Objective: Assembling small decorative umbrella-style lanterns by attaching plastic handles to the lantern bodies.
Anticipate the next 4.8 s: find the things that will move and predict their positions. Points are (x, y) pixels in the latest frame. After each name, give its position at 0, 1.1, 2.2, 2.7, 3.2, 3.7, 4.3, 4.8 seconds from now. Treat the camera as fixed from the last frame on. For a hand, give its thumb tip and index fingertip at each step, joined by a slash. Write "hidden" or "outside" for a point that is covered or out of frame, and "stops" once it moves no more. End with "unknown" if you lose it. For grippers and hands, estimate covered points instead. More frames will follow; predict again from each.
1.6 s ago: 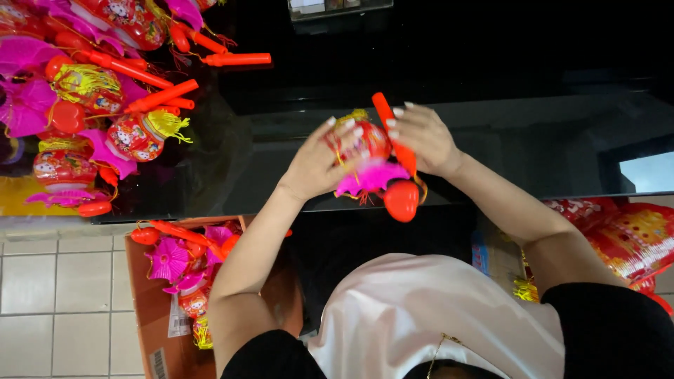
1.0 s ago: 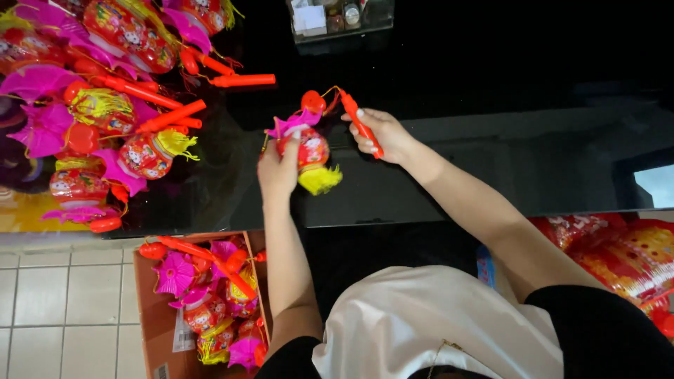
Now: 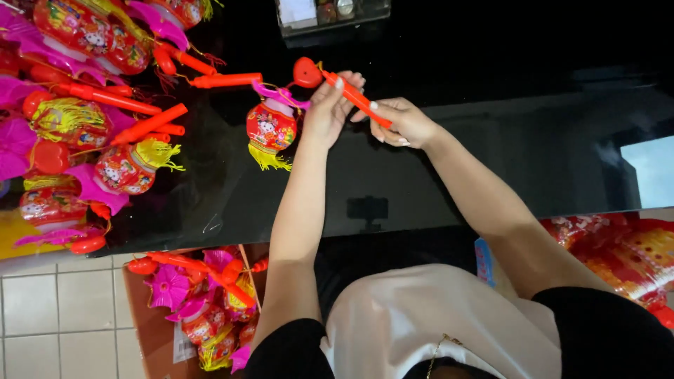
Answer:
red plastic tube handle: (363, 103) (360, 97) (365, 93) (354, 104) (356, 96) (344, 116) (325, 100) (352, 60)
left hand: (343, 83)/(350, 74) (338, 92)/(340, 77) (332, 79)/(347, 71) (332, 77)/(327, 93) (324, 75)/(339, 72) (308, 70)/(329, 80) (312, 74)/(327, 78) (310, 73)/(325, 70)
right hand: (372, 103)/(366, 121) (377, 97)/(376, 116) (370, 104)/(378, 89) (362, 113)/(363, 98) (364, 110)/(366, 95) (349, 123)/(351, 118) (318, 99)/(331, 100) (366, 48)/(357, 58)

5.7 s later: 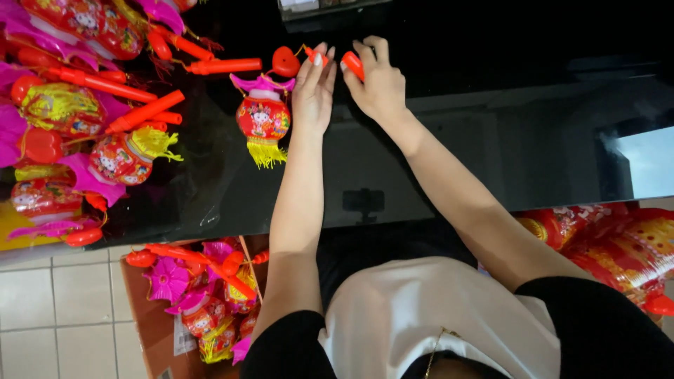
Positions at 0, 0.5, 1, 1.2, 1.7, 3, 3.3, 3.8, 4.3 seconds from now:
red plastic tube handle: (354, 66) (369, 92) (362, 90) (365, 90) (365, 86) (362, 79) (359, 79) stops
left hand: (319, 60)/(322, 47) (337, 69)/(341, 58) (333, 68)/(339, 54) (338, 70)/(342, 53) (337, 68)/(337, 50) (329, 64)/(329, 46) stops
right hand: (344, 67)/(355, 43) (367, 102)/(370, 94) (363, 99)/(366, 96) (362, 103)/(377, 95) (365, 99)/(376, 88) (371, 93)/(381, 83) (365, 98)/(373, 83) (359, 100)/(374, 83) (359, 100)/(374, 82)

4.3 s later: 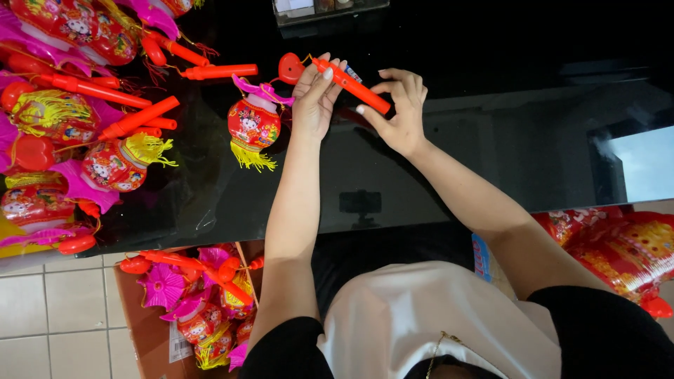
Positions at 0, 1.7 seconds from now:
left hand: (329, 72)/(327, 56) (333, 229)/(278, 193)
right hand: (358, 108)/(373, 90) (374, 167)/(344, 152)

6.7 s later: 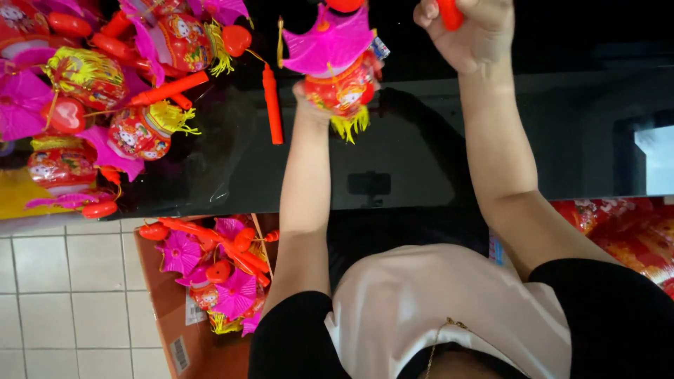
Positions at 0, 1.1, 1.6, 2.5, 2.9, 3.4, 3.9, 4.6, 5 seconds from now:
red lantern with pink roof and yellow tassel: (340, 84) (348, 69) (346, 70) (350, 75) (352, 79) (354, 79) (358, 83) (355, 82) (355, 76)
red plastic tube handle: (450, 13) (416, 46) (406, 59) (406, 77) (403, 77) (397, 78) (401, 78) (405, 64) (401, 82)
left hand: (318, 84)/(342, 47) (323, 64)/(367, 43) (324, 60)/(367, 47) (324, 71)/(357, 55) (328, 75)/(358, 59) (332, 79)/(364, 63) (337, 91)/(368, 67) (334, 85)/(362, 65) (336, 82)/(363, 61)
right hand: outside (420, 34)/(401, 24) (412, 44)/(390, 56) (405, 60)/(390, 67) (403, 63)/(387, 61) (401, 64)/(385, 57) (403, 61)/(387, 60) (408, 43)/(390, 56) (401, 60)/(388, 68)

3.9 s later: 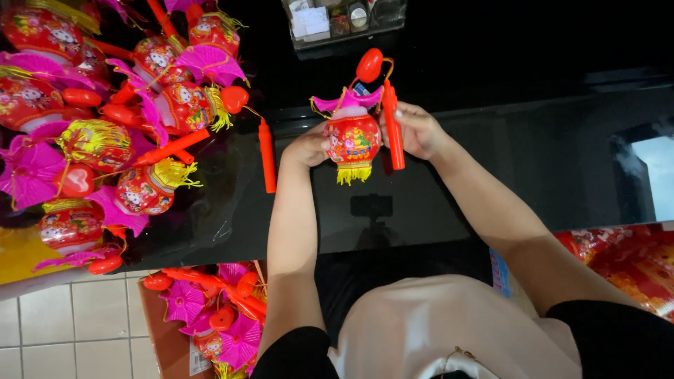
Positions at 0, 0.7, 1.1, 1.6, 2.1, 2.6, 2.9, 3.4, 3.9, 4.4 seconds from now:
red lantern with pink roof and yellow tassel: (353, 138) (350, 136) (350, 131) (358, 133) (374, 175) (392, 215) (320, 189) (293, 176) stops
red plastic tube handle: (393, 128) (395, 119) (393, 133) (396, 129) (407, 155) (431, 172) (403, 140) (409, 137) (395, 125) (383, 116)
left hand: (333, 148)/(361, 123) (330, 141)/(356, 120) (332, 139)/(356, 118) (340, 135)/(358, 121) (382, 193)/(365, 154) (383, 249)/(370, 169) (340, 190)/(297, 181) (426, 191)/(393, 165) (366, 106)/(373, 97) (349, 102)/(354, 96)
right hand: (394, 114)/(379, 112) (397, 101)/(381, 112) (391, 114)/(380, 121) (396, 111)/(384, 119) (416, 166)/(398, 148) (428, 190)/(421, 164) (396, 124)/(387, 136) (404, 123)/(394, 131) (400, 120)/(387, 132) (399, 120)/(396, 132)

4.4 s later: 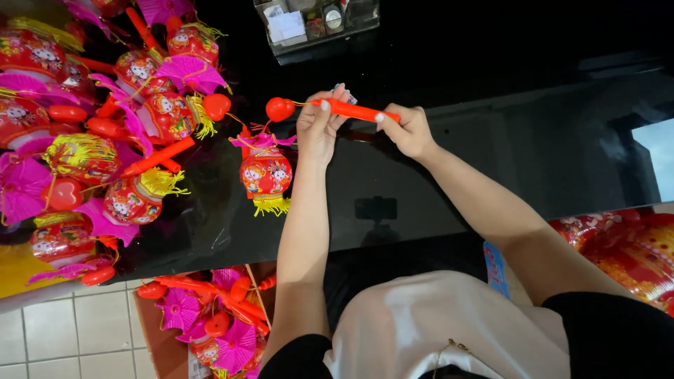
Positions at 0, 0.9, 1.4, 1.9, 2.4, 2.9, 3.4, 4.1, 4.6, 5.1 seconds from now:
red plastic tube handle: (361, 113) (360, 112) (361, 112) (357, 127) (371, 99) (334, 113) (328, 113) (332, 120) (337, 126) (330, 123)
blue and white battery: (351, 98) (351, 98) (351, 98) (351, 98) (351, 98) (351, 98) (343, 99) (341, 88) (339, 80) hidden
left hand: (326, 101)/(331, 95) (324, 98)/(328, 94) (328, 97)/(330, 93) (322, 97)/(325, 114) (298, 96)/(310, 99) (322, 100)/(329, 89) (322, 95)/(328, 85) (336, 108)/(330, 109) (347, 118)/(331, 116) (333, 115)/(323, 115)
right hand: (377, 115)/(375, 128) (378, 114)/(375, 124) (373, 116)/(367, 105) (367, 130)/(360, 132) (385, 113)/(378, 104) (365, 116)/(364, 113) (337, 103)/(337, 88) (338, 82)/(339, 78) (343, 65)/(346, 62) (338, 85)/(329, 73)

